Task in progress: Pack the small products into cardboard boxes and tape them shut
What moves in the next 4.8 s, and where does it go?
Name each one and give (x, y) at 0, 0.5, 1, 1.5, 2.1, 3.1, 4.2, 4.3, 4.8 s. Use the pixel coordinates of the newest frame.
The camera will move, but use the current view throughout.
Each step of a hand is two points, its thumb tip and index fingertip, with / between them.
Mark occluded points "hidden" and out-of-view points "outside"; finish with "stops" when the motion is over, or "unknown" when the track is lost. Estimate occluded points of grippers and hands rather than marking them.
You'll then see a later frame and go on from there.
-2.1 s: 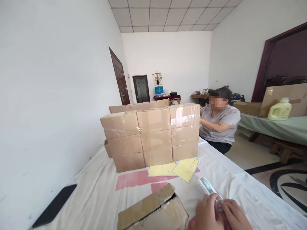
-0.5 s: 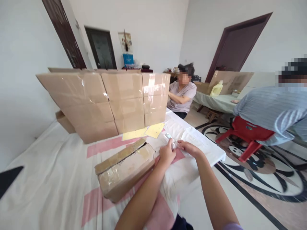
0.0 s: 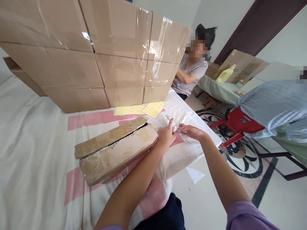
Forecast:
strip of clear tape: hidden hidden hidden hidden hidden (191, 135) (104, 141) (108, 139) (113, 136)
left hand: (174, 132)/(172, 119) (174, 130)/(172, 118) (173, 126)/(172, 118) (172, 125)/(172, 118) (171, 124)/(172, 119) (186, 135)/(188, 139) (83, 159)/(70, 178) (94, 154)/(79, 171) (100, 149)/(91, 153)

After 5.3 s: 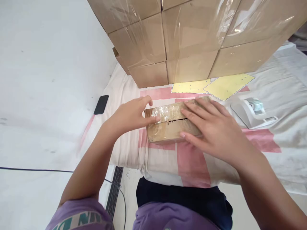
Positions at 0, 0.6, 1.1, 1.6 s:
worn cardboard box: (174, 121) (227, 153) hidden hidden
left hand: (160, 121)/(151, 110) (156, 112)/(152, 106) (138, 106)/(135, 115) (113, 79)/(106, 80)
right hand: (183, 133)/(181, 108) (266, 189)/outside unknown

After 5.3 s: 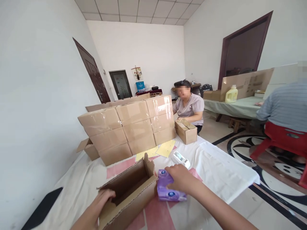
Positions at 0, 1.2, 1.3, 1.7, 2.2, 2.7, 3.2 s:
narrow cardboard box: (129, 194) (122, 202) (112, 209) (107, 213) (109, 210) stops
purple tissue pack: (169, 187) (130, 188) (124, 189) (113, 196) (127, 207) (136, 205) (135, 206)
left hand: (112, 217)/(118, 196) outside/(117, 208) outside/(110, 215) outside outside outside outside

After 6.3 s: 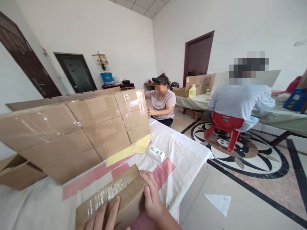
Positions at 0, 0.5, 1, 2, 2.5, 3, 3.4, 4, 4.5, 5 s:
narrow cardboard box: (114, 203) (95, 227) (95, 227) (95, 227) (95, 227) (95, 227) (95, 227) (95, 227) outside outside
strip of clear tape: hidden hidden hidden hidden hidden hidden (159, 155) (160, 156) (134, 185) outside
right hand: (145, 188)/(139, 175) (174, 154)/(171, 153) (156, 150)/(159, 153) (159, 154)/(161, 156) (163, 157)/(165, 161) (164, 156)/(166, 161) (162, 157)/(163, 161) (160, 163)/(158, 164) (112, 204)/(101, 191) (109, 222)/(100, 203)

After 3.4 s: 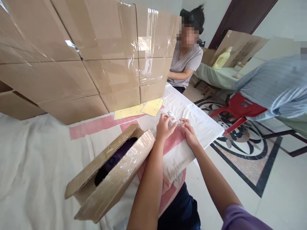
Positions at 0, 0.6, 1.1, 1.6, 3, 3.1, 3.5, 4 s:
narrow cardboard box: (111, 174) (111, 174) (104, 187) (113, 179) (133, 146) stops
strip of clear tape: (178, 122) (182, 124) (160, 147) (85, 227) (113, 158) (113, 156) (115, 153) (116, 151)
left hand: (178, 123)/(175, 119) (182, 123)/(183, 126) (192, 213)/(188, 207) outside (95, 156)/(94, 153) (97, 159)/(95, 156) (99, 159)/(100, 153) (102, 152)/(101, 151)
right hand: (182, 125)/(181, 129) (179, 130)/(176, 130) (146, 167)/(130, 149) (134, 175)/(125, 158) (157, 136)/(151, 126) stops

